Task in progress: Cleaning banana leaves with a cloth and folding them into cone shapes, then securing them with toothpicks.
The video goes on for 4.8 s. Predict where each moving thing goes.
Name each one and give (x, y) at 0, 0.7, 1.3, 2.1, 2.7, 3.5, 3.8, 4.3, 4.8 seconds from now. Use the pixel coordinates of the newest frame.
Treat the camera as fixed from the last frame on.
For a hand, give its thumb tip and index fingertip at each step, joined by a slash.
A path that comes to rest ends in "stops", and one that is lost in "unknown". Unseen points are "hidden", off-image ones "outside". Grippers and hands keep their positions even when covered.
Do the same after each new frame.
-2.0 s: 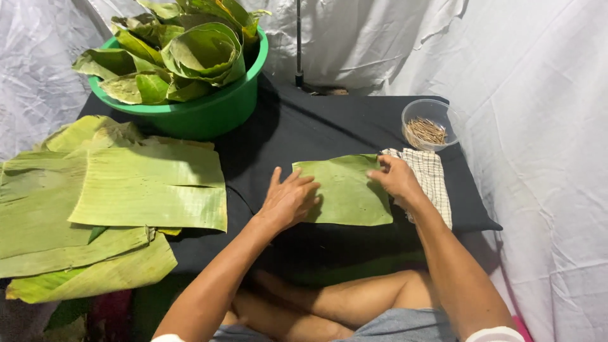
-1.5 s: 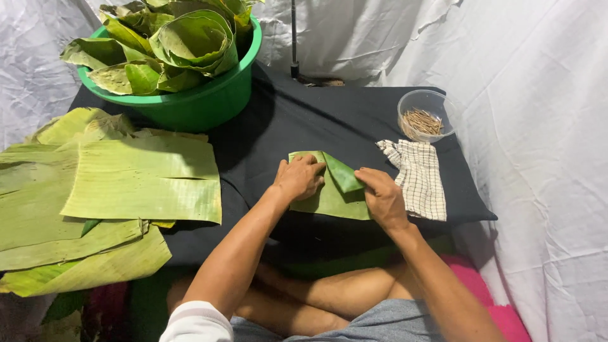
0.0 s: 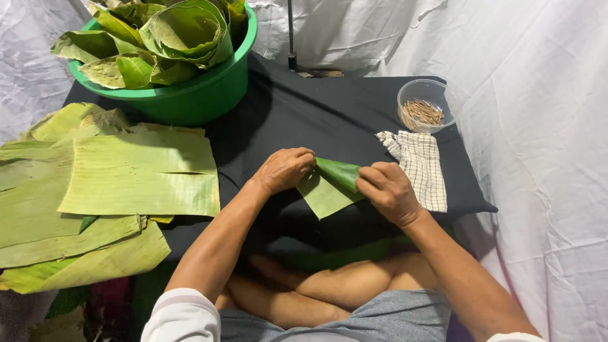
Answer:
small green banana leaf piece: (333, 184) (334, 190) (343, 157) (337, 167) (322, 196) (310, 197) (317, 193) stops
left hand: (311, 165)/(311, 162) (314, 177)/(318, 170) (315, 171)/(313, 157) (349, 199)/(341, 186) (310, 186)/(308, 138) (309, 179)/(298, 153) (313, 199)/(307, 145) (320, 205)/(311, 143) (329, 210)/(310, 151)
right hand: (361, 176)/(353, 180) (387, 173)/(376, 168) (357, 210)/(361, 196) (332, 190)/(349, 169) (338, 208)/(333, 186) (312, 229)/(322, 188) (322, 225)/(331, 187) (320, 225)/(331, 185) (317, 228)/(327, 185)

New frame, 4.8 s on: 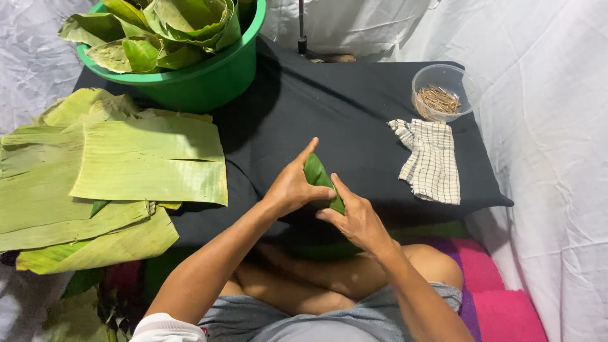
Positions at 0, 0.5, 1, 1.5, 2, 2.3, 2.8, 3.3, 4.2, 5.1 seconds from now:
small green banana leaf piece: (322, 181) (317, 180) (313, 177) (320, 178) (316, 185) (313, 181) (312, 181) (319, 182) (372, 151) (385, 153)
left hand: (334, 199)/(316, 139) (326, 182)/(301, 126) (329, 183)/(301, 132) (316, 192)/(294, 128) (321, 186)/(301, 138) (315, 185)/(295, 132) (320, 185)/(297, 135) (321, 184)/(292, 131) (377, 153)/(343, 108) (389, 154)/(361, 116)
right hand: (322, 216)/(333, 174) (335, 203)/(336, 180) (331, 192)/(329, 177) (347, 193)/(346, 177) (337, 195)/(333, 183) (325, 208)/(326, 194) (329, 206)/(332, 186) (340, 196)/(342, 181) (449, 120)/(449, 114) (448, 104)/(446, 102)

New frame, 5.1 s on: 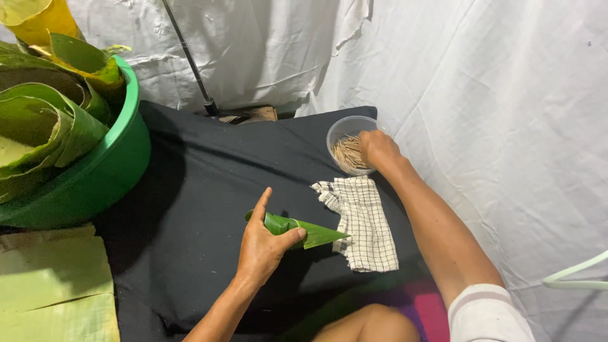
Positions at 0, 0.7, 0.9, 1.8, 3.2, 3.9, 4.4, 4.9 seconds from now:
small green banana leaf piece: (299, 232) (284, 229) (264, 232) (204, 288) (221, 288) (211, 287) (238, 238) (224, 250)
wooden toothpick: hidden (353, 148) (311, 218) (231, 294) (236, 295) hidden hidden hidden
left hand: (301, 236)/(269, 190) (291, 231)/(252, 187) (270, 235)/(228, 193) (224, 292)/(185, 272) (221, 295)/(198, 261) (211, 298)/(188, 242) (162, 263)/(138, 241) (233, 289)/(209, 256)
right hand: (368, 148)/(366, 145) (357, 153)/(353, 147) (315, 220)/(312, 214) (237, 299)/(233, 293) (240, 298)/(240, 290) (236, 304)/(242, 273) (274, 278)/(281, 254) (270, 285)/(265, 257)

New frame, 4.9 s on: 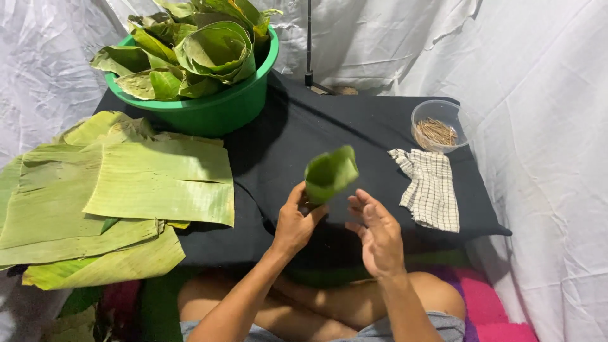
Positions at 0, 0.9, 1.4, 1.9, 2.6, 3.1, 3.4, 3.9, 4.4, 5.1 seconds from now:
small green banana leaf piece: (329, 179) (337, 184) (345, 202) (350, 193) (328, 202) (324, 225) (316, 222) (298, 207) (200, 183) (0, 22)
left hand: (329, 210)/(316, 181) (325, 216)/(320, 188) (332, 230)/(331, 205) (341, 235)/(323, 195) (329, 226)/(323, 195) (326, 224)/(324, 197) (325, 226)/(319, 194) (295, 229)/(287, 197) (220, 209)/(200, 170) (97, 54)/outside
right hand: (367, 206)/(359, 192) (373, 202)/(368, 186) (363, 194)/(361, 194) (334, 207)/(352, 184) (330, 223)/(343, 195) (336, 220)/(341, 205) (331, 221)/(336, 204) (317, 224)/(321, 201) (255, 197)/(249, 177) (99, 56)/(86, 29)

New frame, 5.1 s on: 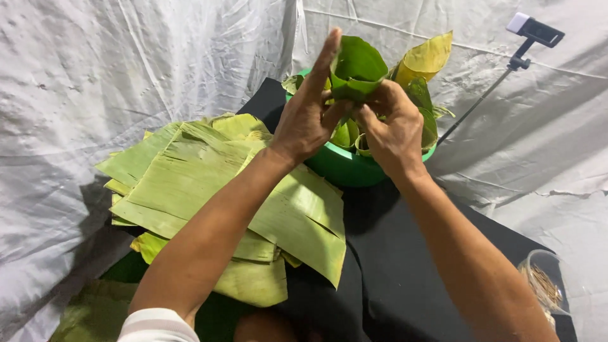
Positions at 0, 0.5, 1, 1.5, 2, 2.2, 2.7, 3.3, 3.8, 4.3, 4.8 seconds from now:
small green banana leaf piece: (357, 74) (343, 92) (328, 102) (325, 110) stops
pale green banana leaf with a slit: (295, 211) (295, 211) (295, 211) (295, 211) (295, 211) (295, 211) (295, 206) (285, 196) (296, 205) (335, 235) (432, 296)
left hand: (352, 105)/(334, 40) (334, 111)/(332, 64) (324, 121)/(328, 99) (317, 129)/(313, 89) (256, 147)/(254, 125) (233, 159)/(232, 148) (243, 185)/(240, 173) (221, 176)/(217, 166) (230, 183)/(226, 173) (266, 218)/(267, 195) (367, 269)/(375, 250)
right hand: (357, 109)/(364, 85) (348, 115)/(358, 87) (335, 124)/(338, 94) (340, 135)/(338, 98) (346, 214)/(350, 198) (349, 227)/(355, 214) (346, 219)/(351, 207) (339, 205)/(342, 198) (347, 214)/(350, 218) (380, 241)/(381, 247) (469, 311)/(467, 311)

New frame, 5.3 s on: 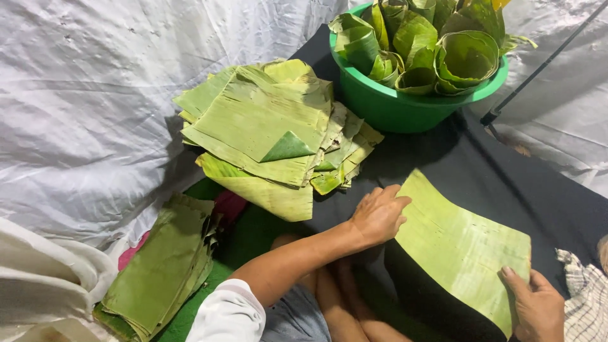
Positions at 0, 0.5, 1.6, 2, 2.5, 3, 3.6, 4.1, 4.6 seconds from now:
pale green banana leaf with a slit: (463, 250) (458, 250) (455, 251) (458, 252) (450, 241) (471, 252) (462, 256) (472, 238) (505, 277)
white checkered cloth: (585, 296) (585, 296) (585, 296) (585, 296) (585, 296) (585, 296) (607, 324) outside (454, 228)
banana leaf with a curled corner: (261, 117) (262, 116) (229, 89) (254, 118) (265, 129) stops
left hand: (401, 220)/(406, 201) (306, 158)/(293, 131) (215, 80)/(211, 64) (291, 163)/(300, 134) (381, 231)/(388, 209) (413, 236)/(408, 219) (417, 224)/(419, 181) (416, 195)/(415, 187) (425, 225)/(424, 206)
right hand: (508, 273)/(509, 271) (520, 291)/(538, 286) (522, 294)/(534, 287) (525, 297)/(538, 290) (528, 291)/(542, 281) (551, 311)/(595, 304) (563, 317)/(601, 311) outside (429, 232)/(446, 213)

